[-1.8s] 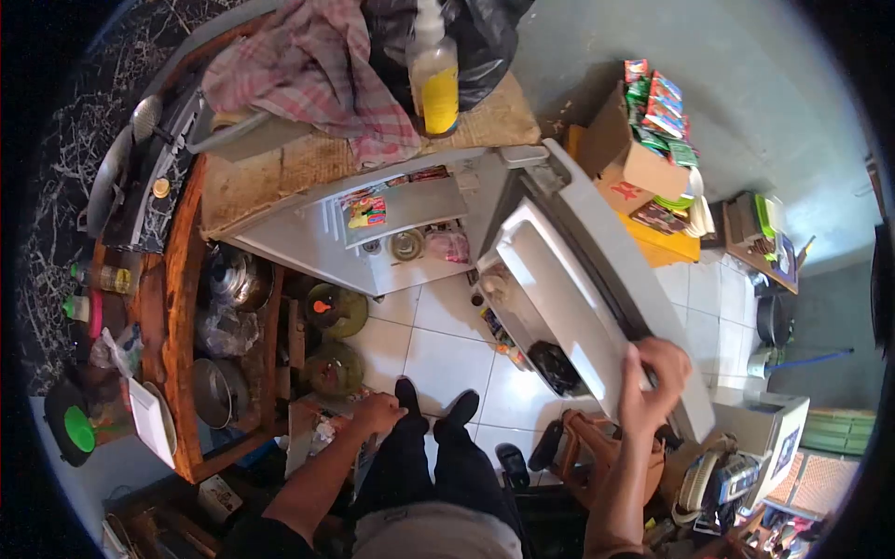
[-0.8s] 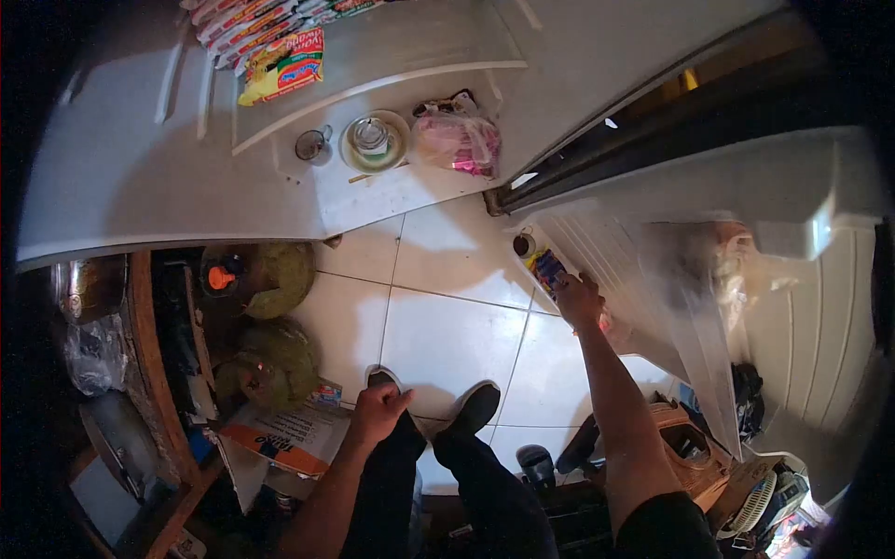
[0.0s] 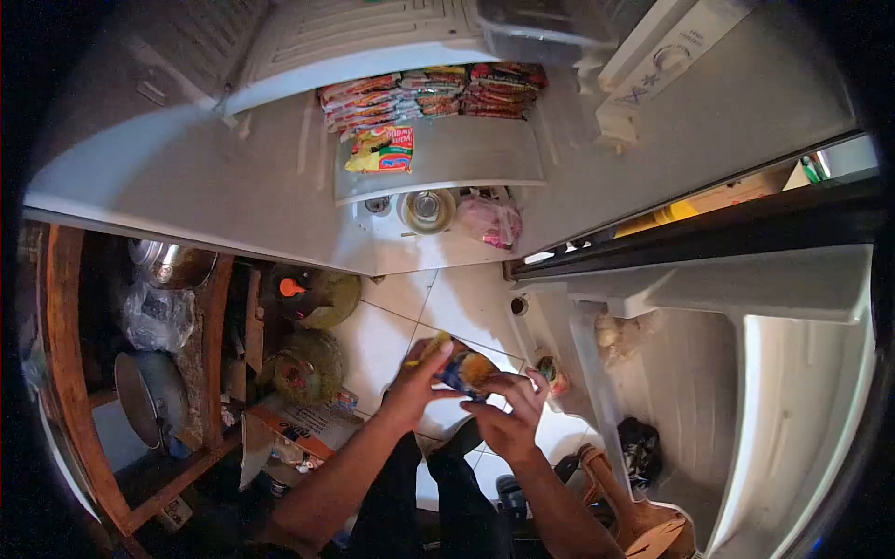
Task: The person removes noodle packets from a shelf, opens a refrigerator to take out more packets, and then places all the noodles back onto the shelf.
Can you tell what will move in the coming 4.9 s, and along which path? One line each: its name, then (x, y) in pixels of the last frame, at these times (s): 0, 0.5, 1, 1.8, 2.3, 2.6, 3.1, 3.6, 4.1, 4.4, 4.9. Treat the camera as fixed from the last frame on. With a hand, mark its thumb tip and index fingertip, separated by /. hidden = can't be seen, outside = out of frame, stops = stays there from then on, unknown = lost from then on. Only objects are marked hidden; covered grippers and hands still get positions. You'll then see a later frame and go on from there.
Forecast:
yellow and blue Migelas packet: (461, 369) (471, 308) (538, 269) (553, 332) (584, 552) hidden hidden hidden hidden hidden hidden
green Indomie Soto packet: outside outside outside (371, 24) outside hidden hidden hidden hidden hidden hidden
left hand: (444, 342)/(450, 343) (444, 273)/(426, 226) (382, 17)/outside (368, 36)/(318, 9) outside/(299, 475) unknown
right hand: (475, 404)/(473, 411) (477, 345)/(485, 307) (544, 309)/(560, 269) (552, 366)/(567, 333) outside/(594, 550) unknown

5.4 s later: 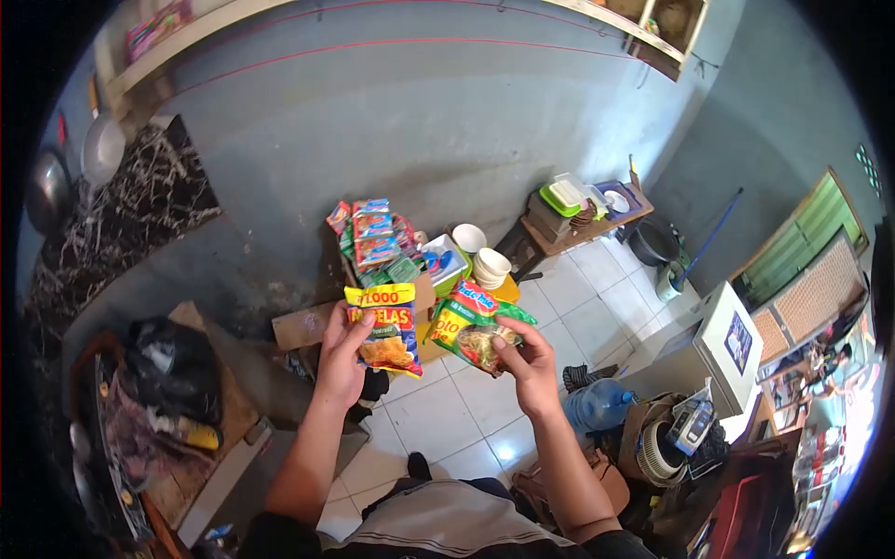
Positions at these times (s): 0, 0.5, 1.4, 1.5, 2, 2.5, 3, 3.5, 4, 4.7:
yellow and blue Migelas packet: (385, 330) (496, 241) (589, 91) (600, 70) outside outside outside stops
green Indomie Soto packet: (478, 327) (597, 251) (645, 116) (653, 103) (689, 69) (694, 47) (666, 32) (654, 29) (654, 30) (670, 35)
left hand: (369, 314)/(368, 300) (499, 233)/(494, 222) (591, 81)/(586, 74) (603, 62)/(597, 52) outside outside outside outside outside (616, 87)/(620, 80)
right hand: (495, 342)/(495, 320) (608, 268)/(608, 252) (653, 131)/(649, 120) (659, 117)/(657, 106) (695, 79)/(694, 70) (698, 51)/(711, 38) (670, 34)/(671, 24) (660, 33)/(660, 18) (659, 37)/(657, 24) (662, 94)/(664, 93)

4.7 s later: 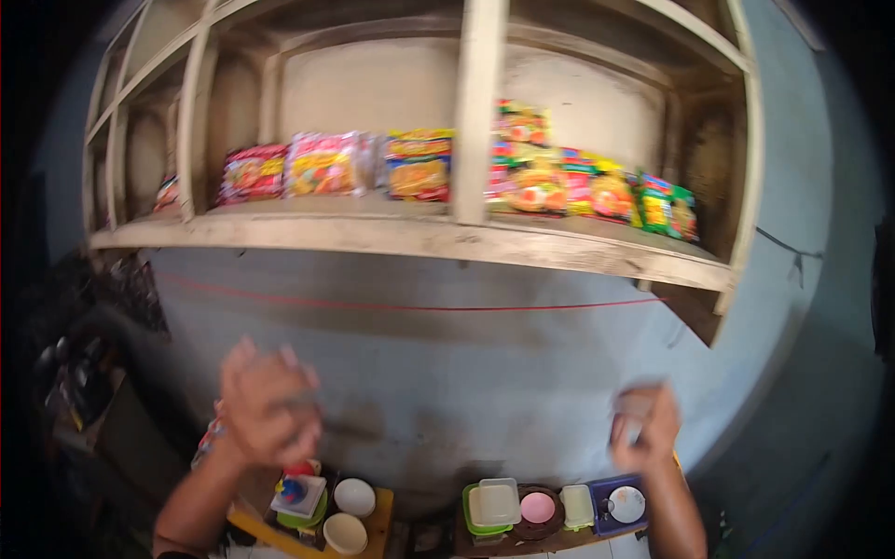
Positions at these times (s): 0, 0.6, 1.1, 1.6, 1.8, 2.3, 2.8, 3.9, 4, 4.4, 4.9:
left hand: (308, 415)/(307, 404) outside/(201, 553) outside (115, 526)/(112, 525) unknown
right hand: (617, 412)/(614, 413) outside/(262, 550) (162, 549)/(152, 537) (132, 509)/(124, 503) (116, 506)/(109, 501) unknown

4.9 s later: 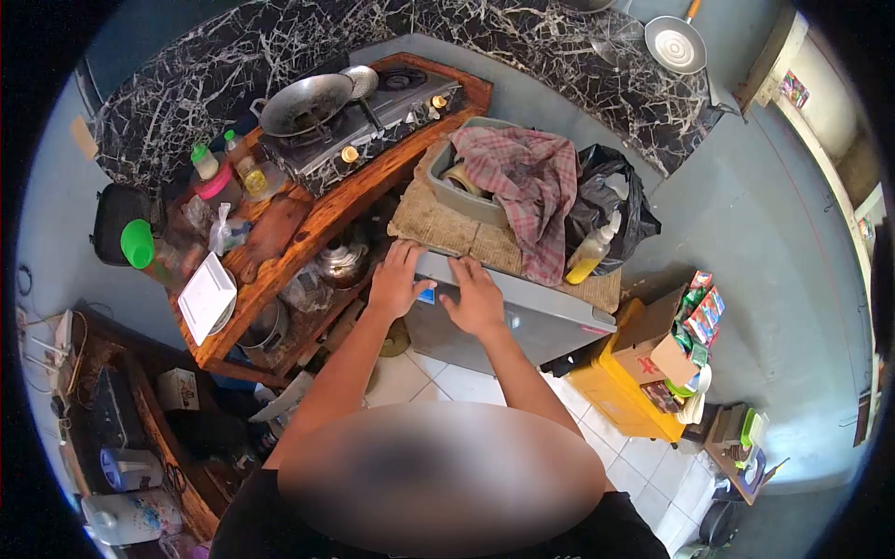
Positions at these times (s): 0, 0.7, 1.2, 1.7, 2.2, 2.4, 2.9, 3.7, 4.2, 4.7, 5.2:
gray refrigerator door: (510, 314) (505, 337) (519, 388) (547, 407) (579, 417) (585, 414) (600, 410) (590, 417) stops
yellow Indomie Ayam Bawang packet: hidden hidden (464, 279) (464, 279) (464, 279) (464, 279) (464, 279) (463, 277) (473, 296) (503, 335) (498, 330)
left hand: (431, 286)/(423, 251) (416, 339)/(406, 305) (416, 417)/(419, 408) (436, 433)/(435, 423) (474, 464)/(471, 453) (474, 465)/(471, 455) (446, 401)/(443, 397) (454, 275)/(437, 274) (465, 289)/(463, 282) (504, 316)/(508, 311) (500, 250)/(496, 238)
right hand: (444, 298)/(454, 262) (444, 306)/(457, 303) (486, 382)/(485, 407) (569, 422)/(555, 443) (613, 425)/(601, 447) (626, 422)/(616, 442) (634, 427)/(635, 431) (454, 399)/(461, 392) (478, 375)/(483, 368) (501, 341)/(507, 335) (495, 338)/(501, 331)

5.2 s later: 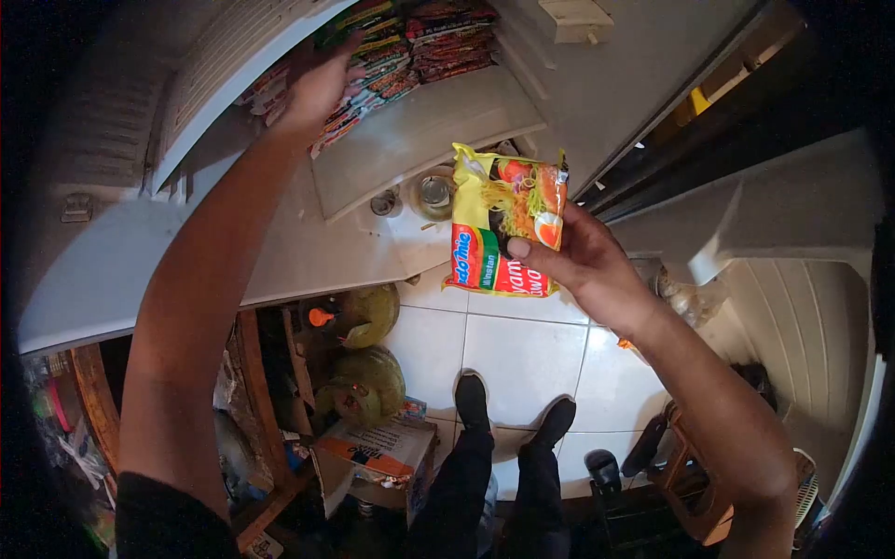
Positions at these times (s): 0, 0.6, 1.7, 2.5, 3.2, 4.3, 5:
yellow Indomie Ayam Bawang packet: (506, 222) (497, 212) (573, 366) hidden hidden hidden hidden
left hand: (356, 37)/(339, 33) (356, 32)/(351, 9) (376, 335)/(410, 306) unknown
right hand: (512, 248)/(512, 206) (503, 238)/(506, 198) (580, 383)/(579, 331) unknown

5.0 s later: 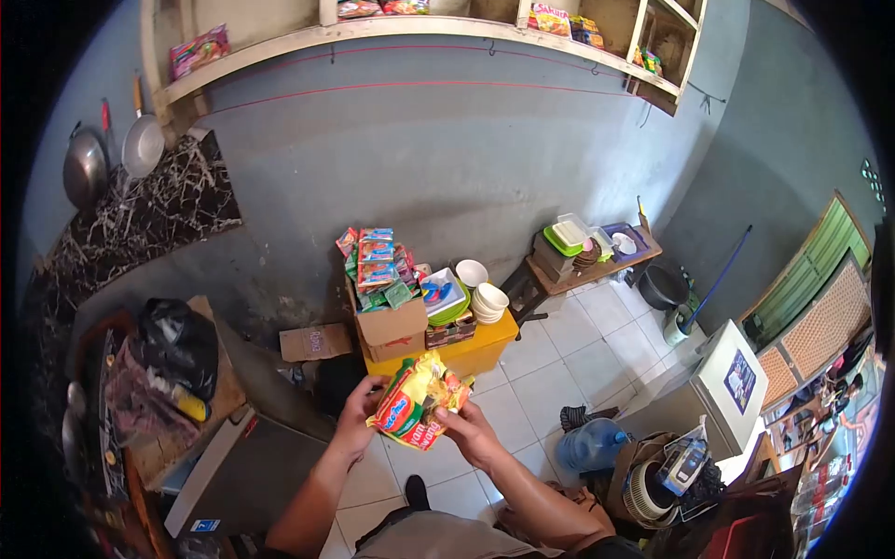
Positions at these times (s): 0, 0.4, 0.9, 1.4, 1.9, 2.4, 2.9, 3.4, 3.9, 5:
yellow Indomie Ayam Bawang packet: (420, 400) (487, 325) (577, 246) (611, 186) (644, 107) (672, 65) (615, 25) (614, 26) (614, 26) (674, 61)
green Indomie Soto packet: (396, 387) (511, 325) (608, 264) (649, 212) (677, 134) (688, 81) (668, 68) (656, 66) (659, 68) (678, 76)
left hand: (397, 409)/(389, 378) (474, 333)/(470, 317) (566, 247)/(557, 247) (599, 187)/(591, 177) (630, 108)/(627, 97) (667, 58)/(664, 49) (612, 16)/(609, 5) (610, 14)/(609, 6) (604, 23)/(604, 12) (666, 85)/(671, 76)
right hand: (436, 409)/(430, 393) (492, 337)/(490, 330) (618, 272)/(631, 257) (659, 219)/(663, 210) (685, 138)/(689, 133) (694, 82)/(697, 78) (672, 69)/(673, 59) (667, 70)/(665, 60) (664, 75)/(658, 60) (675, 91)/(676, 79)

